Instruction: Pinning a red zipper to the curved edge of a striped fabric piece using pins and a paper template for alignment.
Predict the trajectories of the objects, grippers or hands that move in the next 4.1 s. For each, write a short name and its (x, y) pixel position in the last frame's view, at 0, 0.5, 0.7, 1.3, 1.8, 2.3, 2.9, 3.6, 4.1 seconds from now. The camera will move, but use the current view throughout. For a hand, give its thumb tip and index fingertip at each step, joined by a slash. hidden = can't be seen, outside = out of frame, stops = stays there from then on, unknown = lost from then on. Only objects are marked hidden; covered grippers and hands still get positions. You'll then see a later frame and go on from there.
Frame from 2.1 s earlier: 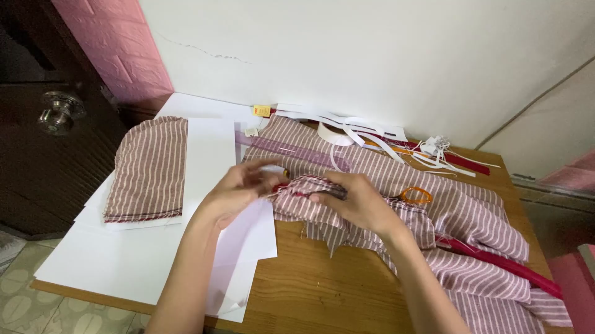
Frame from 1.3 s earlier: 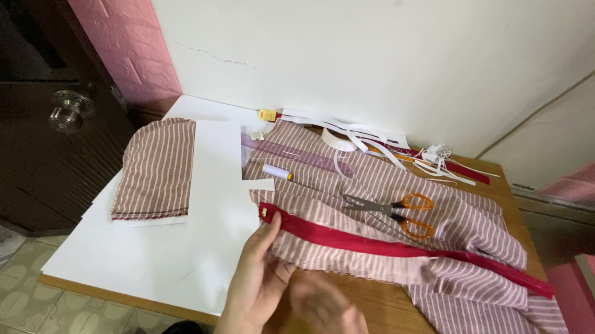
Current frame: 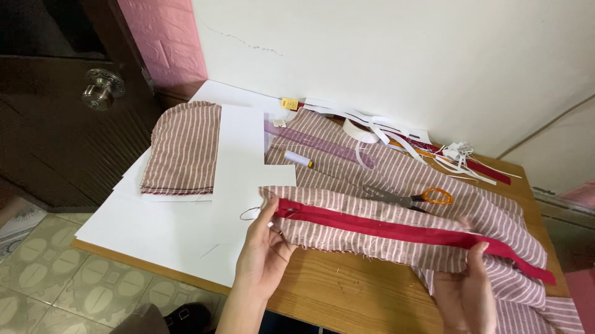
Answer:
striped fabric strip with red zipper: (374, 229) (383, 237) (385, 243) (387, 236) (389, 236) (391, 235) (387, 231) (390, 231) (389, 236)
left hand: (275, 203)/(287, 195) (295, 207)/(301, 227) (300, 215)/(305, 236) (308, 227)/(301, 235) (311, 222)/(301, 236) (325, 248)/(327, 234) (342, 259)/(347, 250) (333, 265)/(329, 259) (324, 242)/(326, 231)
right hand: (483, 239)/(464, 218) (342, 256)/(351, 259) (309, 241)/(328, 236) (330, 230)/(327, 226) (317, 236)/(320, 231) (326, 251)/(333, 237) (327, 257)/(332, 240) (337, 262)/(341, 247) (336, 246)/(347, 235)

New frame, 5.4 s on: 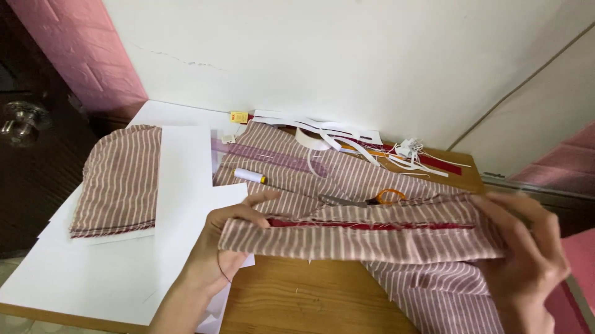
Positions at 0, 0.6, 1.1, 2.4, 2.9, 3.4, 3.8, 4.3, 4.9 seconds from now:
striped fabric strip with red zipper: (367, 232) (364, 234) (349, 248) (380, 249) (377, 250) (377, 252) (372, 251) (371, 251) (382, 246)
left hand: (261, 228)/(263, 223) (263, 233)/(261, 222) (288, 240)/(263, 205) (289, 250)/(282, 231) (296, 244)/(254, 219) (306, 258)/(297, 215) (301, 248)/(291, 233) (298, 247)/(293, 233) (287, 263)/(287, 221)
right hand: (461, 214)/(482, 201) (517, 230)/(530, 191) (425, 244)/(422, 230) (307, 255)/(311, 243) (303, 250)/(301, 244) (314, 257)/(310, 246) (314, 255)/(314, 251) (309, 263)/(306, 256) (322, 231)/(316, 229)

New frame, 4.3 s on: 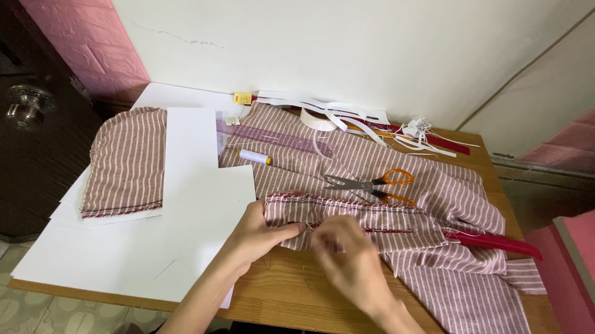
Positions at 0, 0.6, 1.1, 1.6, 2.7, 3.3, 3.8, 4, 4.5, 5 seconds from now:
striped fabric strip with red zipper: (379, 230) (390, 226) (392, 227) (389, 234) (360, 243) (362, 244) (357, 243) stops
left hand: (306, 227)/(300, 214) (295, 242)/(294, 202) (300, 234)/(293, 218) (291, 235)/(287, 199) (238, 249)/(266, 245) (276, 256)/(278, 229) (336, 241)/(340, 232) (342, 244)/(339, 236) (331, 245)/(344, 231) (334, 248)/(338, 227)
right hand: (317, 242)/(314, 236) (330, 212)/(323, 209) (322, 231)/(318, 226) (311, 235)/(307, 227) (415, 276)/(394, 245) (409, 254)/(413, 237) (375, 241)/(368, 234) (363, 242)/(358, 232) (366, 240)/(357, 231) (368, 244)/(360, 238)

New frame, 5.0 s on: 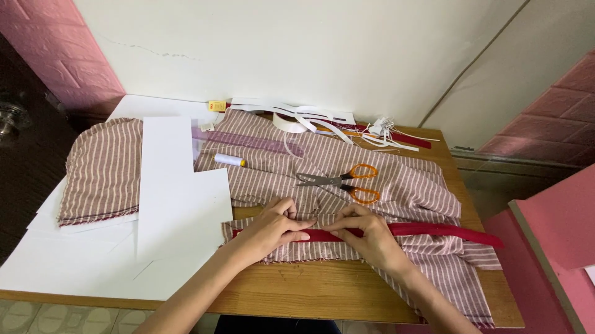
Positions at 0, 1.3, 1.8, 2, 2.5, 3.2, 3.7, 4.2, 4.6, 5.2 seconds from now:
striped fabric strip with red zipper: (325, 237) (325, 237) (325, 238) (324, 237) (313, 242) (327, 238) (340, 235) (343, 235) (343, 236) (324, 238)
left hand: (306, 241)/(310, 222) (310, 238)/(305, 235) (309, 241)/(303, 235) (307, 238)/(300, 231) (292, 240)/(292, 236) (318, 237)/(313, 231) (316, 232)/(312, 234) (329, 241)/(334, 235) (314, 241)/(327, 231) (264, 244)/(245, 241)
right hand: (337, 235)/(328, 230) (319, 226)/(315, 219) (321, 228)/(314, 224) (325, 231)/(313, 229) (309, 237)/(306, 230) (334, 234)/(331, 227) (373, 224)/(368, 217) (385, 229)/(383, 228) (383, 235)/(380, 230) (390, 228)/(394, 229)

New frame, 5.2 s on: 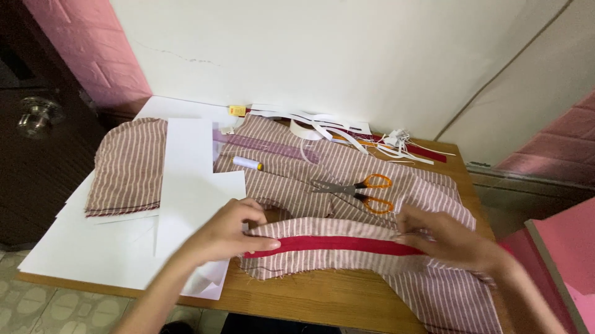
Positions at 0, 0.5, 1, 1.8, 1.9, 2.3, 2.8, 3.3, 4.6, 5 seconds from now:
striped fabric strip with red zipper: (337, 244) (301, 178) (294, 162) (279, 179) (280, 179) (295, 180) (329, 189) (321, 253) (338, 261) (338, 260)
left hand: (278, 245)/(259, 242) (206, 197)/(209, 194) (246, 203)/(236, 153) (219, 199)/(214, 153) (216, 198)/(212, 151) (224, 202)/(227, 190) (249, 201)/(254, 188) (289, 227)/(290, 218) (282, 221)/(282, 224) (286, 214)/(281, 223)
right hand: (403, 238)/(407, 239) (389, 200)/(370, 176) (332, 183)/(326, 189) (343, 192)/(332, 150) (345, 191)/(337, 150) (364, 177)/(360, 141) (418, 183)/(410, 175) (324, 239)/(305, 199) (304, 229)/(297, 229) (305, 231)/(298, 208)

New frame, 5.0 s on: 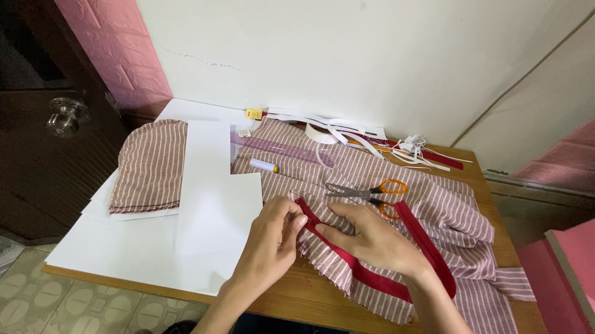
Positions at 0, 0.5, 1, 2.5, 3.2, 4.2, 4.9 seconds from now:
striped fabric strip with red zipper: (355, 266) (354, 262) (323, 255) (422, 158) (466, 144) (315, 238) (303, 239)
curved striped fabric piece with paper backing: (150, 167) (150, 167) (150, 167) (149, 52) (316, 238) (326, 211) (326, 211)
left hand: (303, 218)/(298, 226) (300, 219)/(300, 223) (258, 241)/(265, 220) (115, 25)/outside (320, 201)/(297, 170) (244, 218)/(258, 224) (274, 224)/(247, 203)
right hand: (323, 235)/(315, 212) (326, 233)/(315, 218) (328, 265)/(325, 263) (422, 149)/(413, 149) (467, 133)/(444, 124) (446, 263)/(456, 272) (373, 145)/(374, 130)

